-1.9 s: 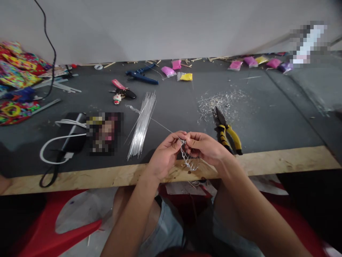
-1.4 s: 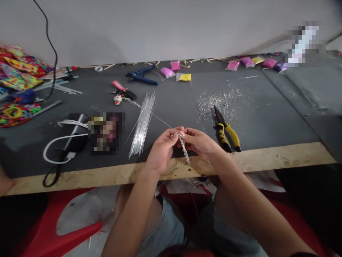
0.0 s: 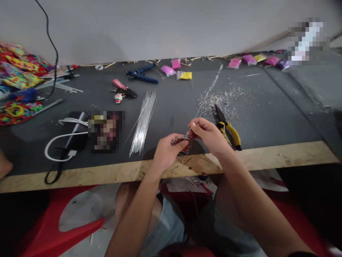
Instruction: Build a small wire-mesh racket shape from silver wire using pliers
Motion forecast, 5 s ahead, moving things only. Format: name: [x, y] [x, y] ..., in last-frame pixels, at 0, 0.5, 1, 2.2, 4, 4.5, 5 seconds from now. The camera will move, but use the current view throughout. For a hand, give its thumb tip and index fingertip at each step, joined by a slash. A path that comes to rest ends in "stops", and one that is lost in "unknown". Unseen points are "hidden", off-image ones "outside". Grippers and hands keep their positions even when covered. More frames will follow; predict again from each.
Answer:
silver wire-mesh racket: [188, 137] [184, 137] [181, 136] [174, 135] [180, 136] [181, 136] [184, 136]
yellow and black long-nose pliers: [224, 125] [224, 125] [224, 125] [214, 158] [202, 150] [201, 148] [202, 144]
left hand: [188, 141]/[188, 139] [186, 137]/[186, 135] [182, 134]/[181, 136] [175, 137]/[174, 134] [181, 138]/[182, 140] [183, 138]/[183, 142] [184, 137]/[185, 142]
right hand: [191, 124]/[191, 129] [194, 121]/[192, 124] [214, 115]/[213, 115] [231, 169]/[221, 167] [213, 160]/[210, 161] [214, 161]/[208, 160] [212, 160]/[203, 153]

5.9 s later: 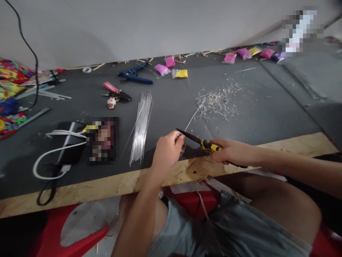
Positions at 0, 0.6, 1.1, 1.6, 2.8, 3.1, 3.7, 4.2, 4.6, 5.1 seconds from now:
silver wire-mesh racket: [183, 137] [184, 137] [182, 136] [185, 138] [189, 138] [190, 138] [189, 139] [186, 137] [180, 129] [184, 135]
yellow and black long-nose pliers: [207, 145] [209, 145] [207, 141] [212, 141] [217, 143] [218, 144] [216, 146] [216, 143] [218, 147] [221, 155]
left hand: [184, 137]/[184, 143] [185, 136]/[185, 140] [185, 132]/[183, 135] [184, 132]/[186, 136] [186, 134]/[188, 139] [186, 134]/[189, 139] [188, 135]/[188, 140] [187, 135]/[185, 136] [180, 132]/[178, 129] [182, 141]/[181, 137]
right hand: [214, 158]/[208, 156] [213, 158]/[206, 152] [215, 153]/[207, 142] [221, 154]/[215, 152] [228, 157]/[227, 156] [227, 156]/[227, 156] [224, 158]/[221, 158] [226, 156]/[218, 153] unknown

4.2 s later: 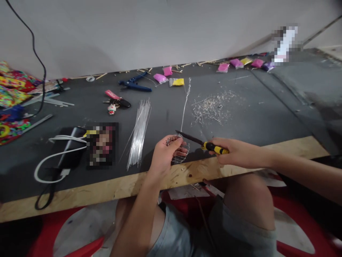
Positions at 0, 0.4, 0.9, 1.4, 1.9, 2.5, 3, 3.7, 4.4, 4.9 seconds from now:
silver wire-mesh racket: [181, 141] [176, 133] [180, 139] [178, 143] [179, 145] [180, 140] [182, 143] [181, 140] [182, 140] [177, 137]
yellow and black long-nose pliers: [210, 146] [211, 151] [214, 157] [210, 159] [207, 158] [203, 157] [205, 156] [202, 160] [203, 160] [208, 164]
left hand: [182, 139]/[181, 140] [176, 136]/[175, 134] [178, 144]/[177, 141] [179, 147]/[176, 145] [178, 149]/[177, 146] [179, 145]/[178, 142] [178, 144]/[178, 141] [177, 144]/[175, 141] [177, 140]/[179, 141] [172, 137]/[174, 138]

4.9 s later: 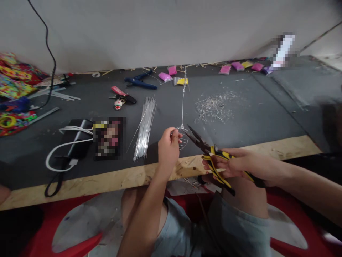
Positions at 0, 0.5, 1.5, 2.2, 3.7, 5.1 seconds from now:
silver wire-mesh racket: [182, 131] [186, 132] [187, 133] [189, 134] [180, 127] [228, 125]
yellow and black long-nose pliers: [213, 154] [215, 154] [215, 153] [213, 154] [227, 136] [212, 118]
left hand: [178, 131]/[179, 132] [180, 134]/[182, 131] [185, 135]/[184, 131] [188, 136]/[185, 135] [177, 129]/[174, 128] [191, 128]/[195, 128]
right hand: [219, 166]/[208, 163] [221, 168]/[208, 162] [228, 171]/[225, 170] [223, 167]/[219, 167] [234, 145]/[233, 145] [225, 108]/[227, 117]

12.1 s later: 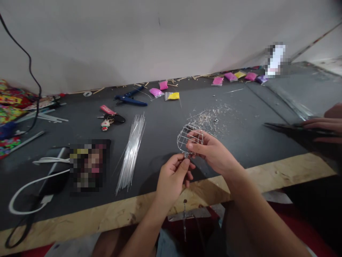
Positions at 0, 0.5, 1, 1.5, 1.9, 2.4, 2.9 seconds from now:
silver wire-mesh racket: [189, 148] [187, 148] [193, 147] [191, 140] [203, 134] [211, 128] [213, 129]
left hand: [190, 159]/[191, 160] [184, 158]/[186, 167] [193, 168]/[196, 172] [194, 167]/[195, 170] [199, 169]/[201, 174] [192, 168]/[191, 180] [191, 171]/[193, 174]
right hand: [189, 145]/[189, 138] [185, 149]/[188, 152] [192, 148]/[197, 151] [191, 140]/[191, 142] [202, 133]/[202, 136] [211, 125]/[210, 128] [214, 126]/[214, 127]

